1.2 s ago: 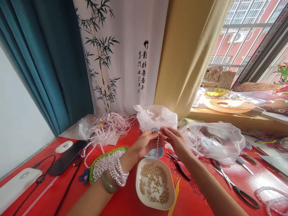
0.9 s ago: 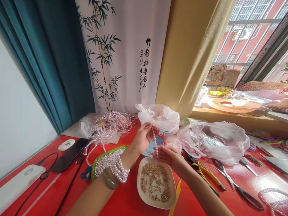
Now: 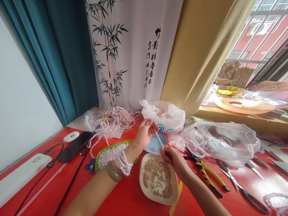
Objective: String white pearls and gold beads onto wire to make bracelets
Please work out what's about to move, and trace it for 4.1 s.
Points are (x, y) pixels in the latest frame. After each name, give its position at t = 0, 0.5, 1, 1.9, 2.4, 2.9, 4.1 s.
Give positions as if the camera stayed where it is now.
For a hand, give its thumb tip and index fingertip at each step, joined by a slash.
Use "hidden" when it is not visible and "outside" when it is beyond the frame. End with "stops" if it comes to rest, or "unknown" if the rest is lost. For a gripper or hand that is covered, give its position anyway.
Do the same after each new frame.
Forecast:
short pearl strand on wire: (158, 137) (158, 139) (159, 140) (176, 140) (161, 139) (158, 136) (161, 136)
left hand: (154, 121)/(152, 123) (156, 122)/(153, 123) (156, 121)/(153, 123) (179, 143)/(178, 144) (159, 125)/(156, 124) (152, 121)/(150, 121) (155, 125)/(153, 124)
right hand: (164, 150)/(166, 157) (165, 148)/(167, 157) (165, 147)/(160, 155) (178, 135)/(174, 137) (166, 143)/(160, 145) (164, 146)/(159, 149) (166, 145)/(165, 151)

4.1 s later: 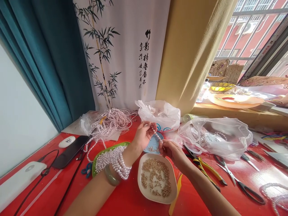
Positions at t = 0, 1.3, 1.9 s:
left hand: (151, 124)/(149, 124) (157, 129)/(154, 129) (160, 129)/(156, 130)

